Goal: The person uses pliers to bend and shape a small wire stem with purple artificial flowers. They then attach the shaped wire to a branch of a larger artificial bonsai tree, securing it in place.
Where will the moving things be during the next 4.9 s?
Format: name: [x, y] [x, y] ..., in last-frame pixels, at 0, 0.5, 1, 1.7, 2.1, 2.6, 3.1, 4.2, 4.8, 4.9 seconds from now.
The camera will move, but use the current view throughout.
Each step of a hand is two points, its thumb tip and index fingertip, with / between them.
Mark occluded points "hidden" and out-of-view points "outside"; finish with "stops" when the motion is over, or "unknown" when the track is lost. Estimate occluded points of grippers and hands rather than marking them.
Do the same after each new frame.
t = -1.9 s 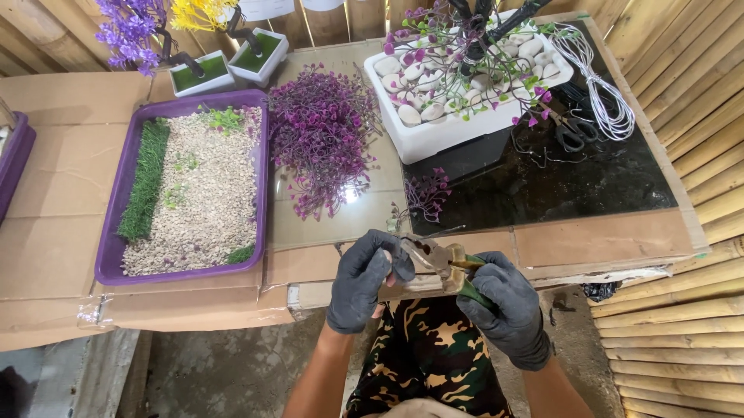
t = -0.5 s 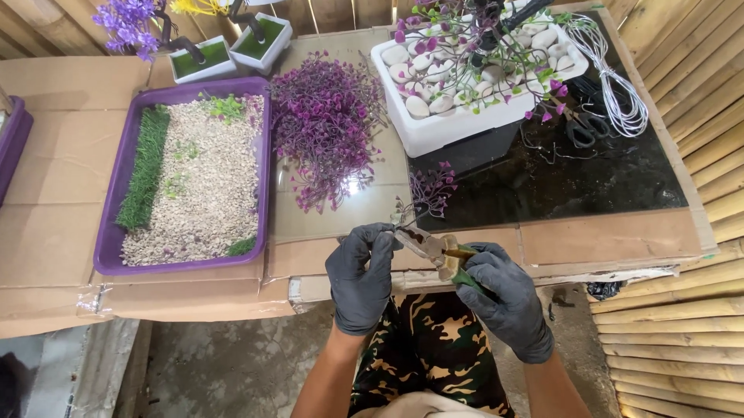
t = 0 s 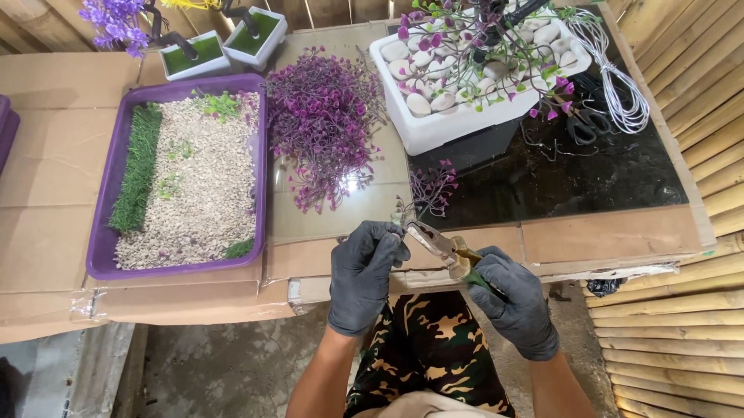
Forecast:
left hand: [391, 235]/[399, 239] [389, 236]/[395, 256] [391, 242]/[398, 261] [393, 247]/[401, 258] [390, 247]/[398, 256] [391, 249]/[395, 240] [388, 246]/[387, 242] [394, 238]/[397, 239] [389, 234]/[391, 234] [390, 233]/[391, 232]
right hand: [468, 287]/[468, 281] [470, 288]/[476, 280] [479, 293]/[479, 289] [484, 293]/[474, 287] [473, 299]/[469, 296] [473, 301]/[467, 296] [467, 302]/[466, 296] [477, 299]/[476, 290] [473, 295]/[460, 290] [473, 297]/[457, 292]

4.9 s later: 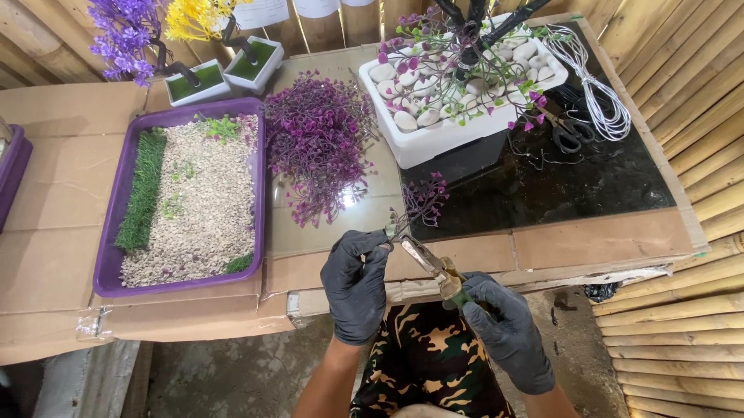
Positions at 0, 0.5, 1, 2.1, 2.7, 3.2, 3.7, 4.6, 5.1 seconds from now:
pliers with green and yellow handles: [448, 279] [441, 282] [440, 283] [440, 288] [446, 306] [456, 285] [446, 268] [445, 263] [454, 264]
short thin wire stem: [391, 240] [386, 243] [386, 245] [392, 239] [399, 258] [383, 233] [379, 227] [385, 215] [396, 245]
left hand: [382, 244]/[383, 243] [384, 245]/[384, 240] [391, 250]/[384, 242] [391, 258]/[384, 251] [391, 252]/[408, 236] [380, 225]/[379, 230] [384, 224]/[386, 225] [387, 220]/[390, 224] [392, 247]/[400, 232]
right hand: [465, 304]/[450, 300] [457, 306]/[447, 304] [456, 307]/[441, 302] [455, 317]/[449, 305] [469, 325]/[460, 323] [484, 314]/[471, 290] [445, 309]/[452, 296] [449, 299]/[457, 288] [456, 295]/[464, 293]

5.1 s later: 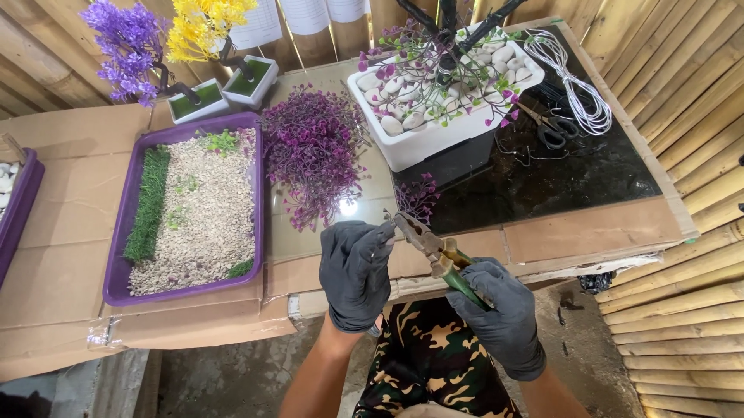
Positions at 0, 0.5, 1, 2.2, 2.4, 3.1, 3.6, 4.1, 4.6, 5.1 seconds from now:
pliers with green and yellow handles: [444, 259] [439, 260] [439, 268] [437, 278] [437, 278] [441, 282] [446, 277] [439, 282] stops
short thin wire stem: [385, 240] [387, 235] [382, 242] [374, 248] [374, 249] [376, 245] [375, 245] [374, 246] [373, 241] [364, 249]
left hand: [381, 243]/[387, 228] [368, 258]/[371, 244] [371, 263]/[377, 247] [357, 262]/[355, 253] [359, 266]/[359, 255] [361, 257]/[357, 246] [360, 252]/[363, 242] [355, 250]/[365, 242] [361, 250]/[370, 236] [372, 244]/[381, 238]
right hand: [447, 289]/[455, 287] [453, 293]/[449, 275] [452, 300]/[447, 280] [442, 305]/[445, 303] [441, 306]/[446, 302] [455, 310]/[447, 302] [463, 305]/[447, 295] [447, 302]/[443, 306] [447, 301]/[442, 299] [446, 303]/[442, 299]

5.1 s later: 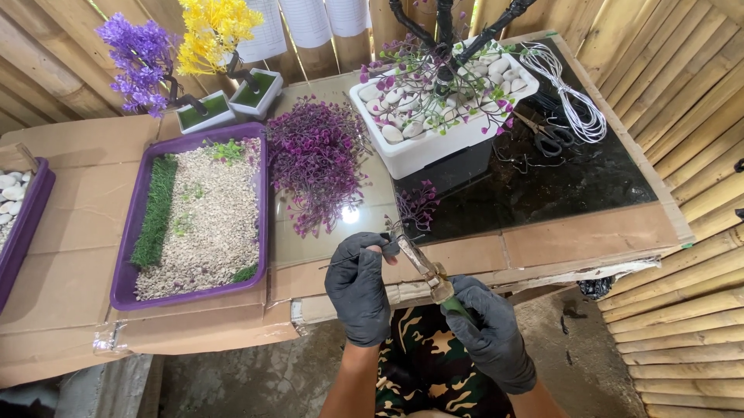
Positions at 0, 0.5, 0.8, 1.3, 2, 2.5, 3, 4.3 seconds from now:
short thin wire stem: [365, 252] [368, 254] [369, 257] [384, 253] [365, 256] stops
right hand: [445, 305]/[441, 301] [446, 313]/[447, 304] [445, 310]/[452, 306] [451, 321]/[462, 293] [443, 309]/[447, 310] [448, 318]/[462, 291] [442, 313]/[446, 299] [445, 307]/[443, 298]

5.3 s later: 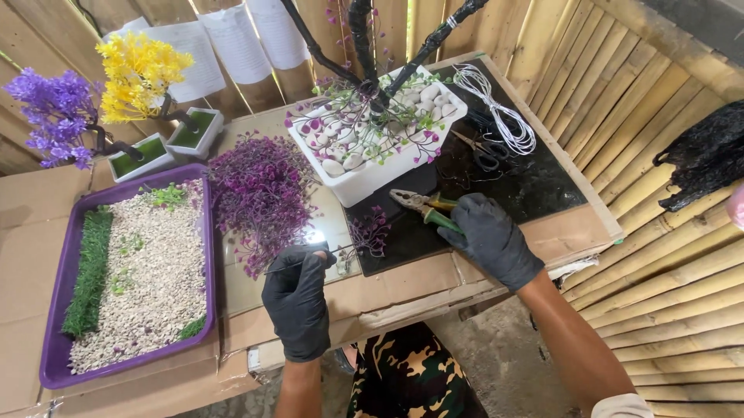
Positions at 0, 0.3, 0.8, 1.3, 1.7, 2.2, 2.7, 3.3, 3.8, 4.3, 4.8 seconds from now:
short thin wire stem: [320, 255] [362, 232] [404, 231] [388, 145] [333, 64] [271, 64] [311, 57] [326, 68] [326, 72] [329, 59] [332, 67]
left hand: [318, 254]/[317, 251] [352, 230]/[356, 233] [396, 229]/[397, 231] [348, 152]/[343, 148] [296, 83]/[300, 67] [255, 81]/[258, 78] [295, 67]/[307, 63] [321, 79]/[329, 71] [318, 78]/[302, 82] [316, 72]/[322, 71] [319, 82]/[327, 74]
right hand: [437, 228]/[457, 222] [431, 223]/[450, 215] [418, 240]/[417, 237] [446, 137]/[449, 129] [383, 58]/[381, 50] [385, 54]/[403, 22] outside [345, 51]/[339, 8] [365, 65]/[368, 42] [349, 65]/[339, 37] [347, 62]/[348, 63]

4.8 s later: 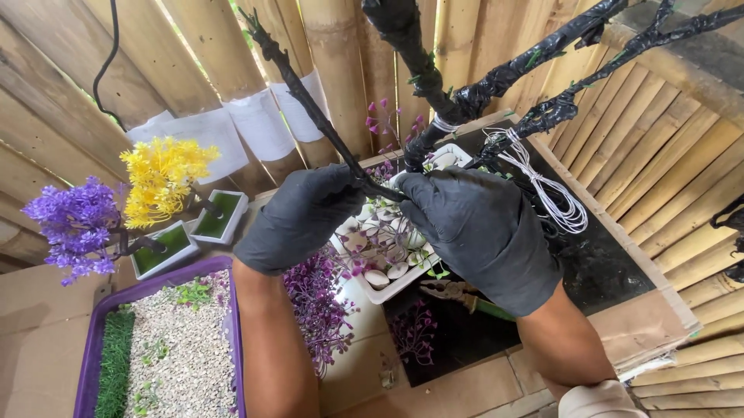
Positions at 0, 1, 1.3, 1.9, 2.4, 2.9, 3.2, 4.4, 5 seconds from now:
short thin wire stem: [382, 190] [386, 190] [384, 187] [393, 190] [395, 191] [398, 193] [395, 193] [390, 194] [389, 193]
left hand: [365, 199]/[373, 191] [369, 193]/[370, 191] [369, 190]/[367, 193] [380, 196]/[379, 193] [393, 198]/[387, 190] [392, 199]/[384, 194] [391, 199]/[382, 195] [391, 203]/[389, 196] [384, 202]/[385, 191]
right hand: [405, 194]/[405, 194] [398, 213]/[420, 193] [390, 214]/[408, 194] [402, 202]/[425, 189] [403, 201]/[429, 195] [405, 204]/[425, 193] [398, 208]/[422, 196] [397, 202]/[423, 184] [412, 188]/[425, 199]

